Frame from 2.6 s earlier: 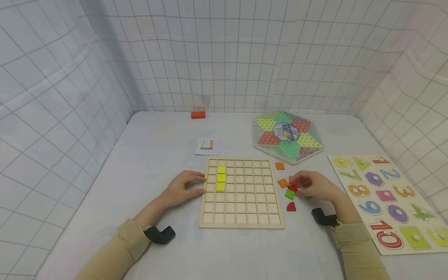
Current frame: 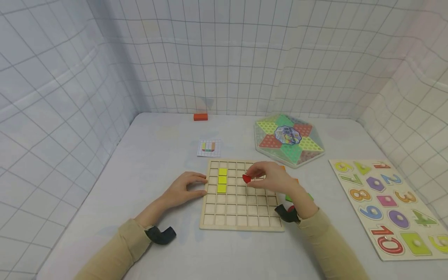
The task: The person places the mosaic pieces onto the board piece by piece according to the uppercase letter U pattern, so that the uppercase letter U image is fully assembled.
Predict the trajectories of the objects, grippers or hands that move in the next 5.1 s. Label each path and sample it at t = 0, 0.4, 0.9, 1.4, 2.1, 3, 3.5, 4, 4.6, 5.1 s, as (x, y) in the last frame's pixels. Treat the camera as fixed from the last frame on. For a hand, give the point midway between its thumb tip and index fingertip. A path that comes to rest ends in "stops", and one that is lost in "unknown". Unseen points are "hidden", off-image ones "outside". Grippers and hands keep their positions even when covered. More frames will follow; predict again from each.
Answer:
red quarter-circle mosaic piece: (246, 179) (230, 186) (222, 194) (221, 198) stops
right hand: (240, 181) (224, 188) (214, 195) (214, 199) (214, 199) (232, 188) (258, 183) (272, 187) (282, 190) (281, 194)

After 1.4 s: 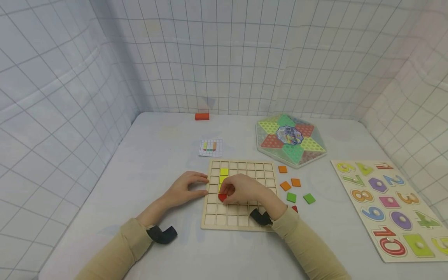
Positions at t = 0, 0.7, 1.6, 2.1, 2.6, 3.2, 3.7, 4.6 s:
right hand: (215, 199) (215, 199) (234, 188) (260, 184) (273, 188) (283, 190) (283, 194) (282, 196)

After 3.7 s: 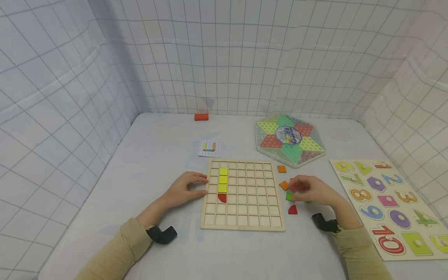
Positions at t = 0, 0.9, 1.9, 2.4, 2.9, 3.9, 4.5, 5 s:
green square mosaic piece: (290, 197) (290, 197) (290, 196) (290, 196) (286, 193) (246, 195) (234, 198) (233, 198)
right hand: (282, 193) (282, 196) (281, 196) (282, 197) (280, 194) (238, 195) (226, 198) (224, 199)

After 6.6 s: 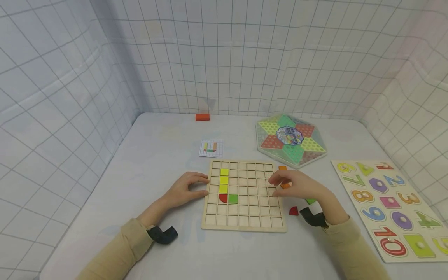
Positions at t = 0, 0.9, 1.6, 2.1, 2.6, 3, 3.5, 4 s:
right hand: (264, 188) (290, 187) (295, 192) (297, 194) stops

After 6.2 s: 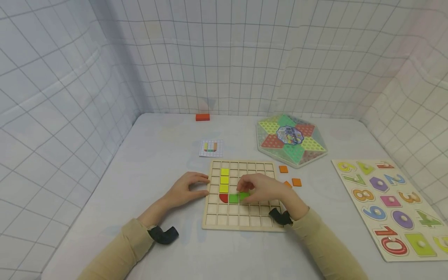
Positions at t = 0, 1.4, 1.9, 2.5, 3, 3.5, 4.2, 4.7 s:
right hand: (233, 197) (233, 199) (233, 199) (235, 199) (251, 187) (276, 190) (283, 204) (285, 207)

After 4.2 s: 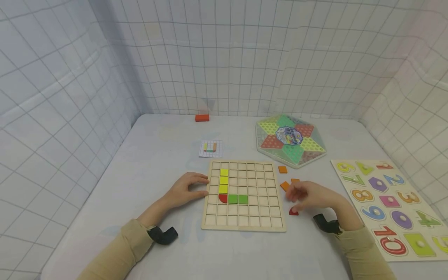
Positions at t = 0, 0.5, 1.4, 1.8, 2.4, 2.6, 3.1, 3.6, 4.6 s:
red quarter-circle mosaic piece: (294, 212) (294, 211) (291, 206) (292, 206) (294, 205) (294, 204) (293, 202) (286, 196) (255, 198)
right hand: (282, 204) (284, 207) (283, 205) (284, 206) (284, 206) (285, 206) (285, 204) (278, 198) (250, 195)

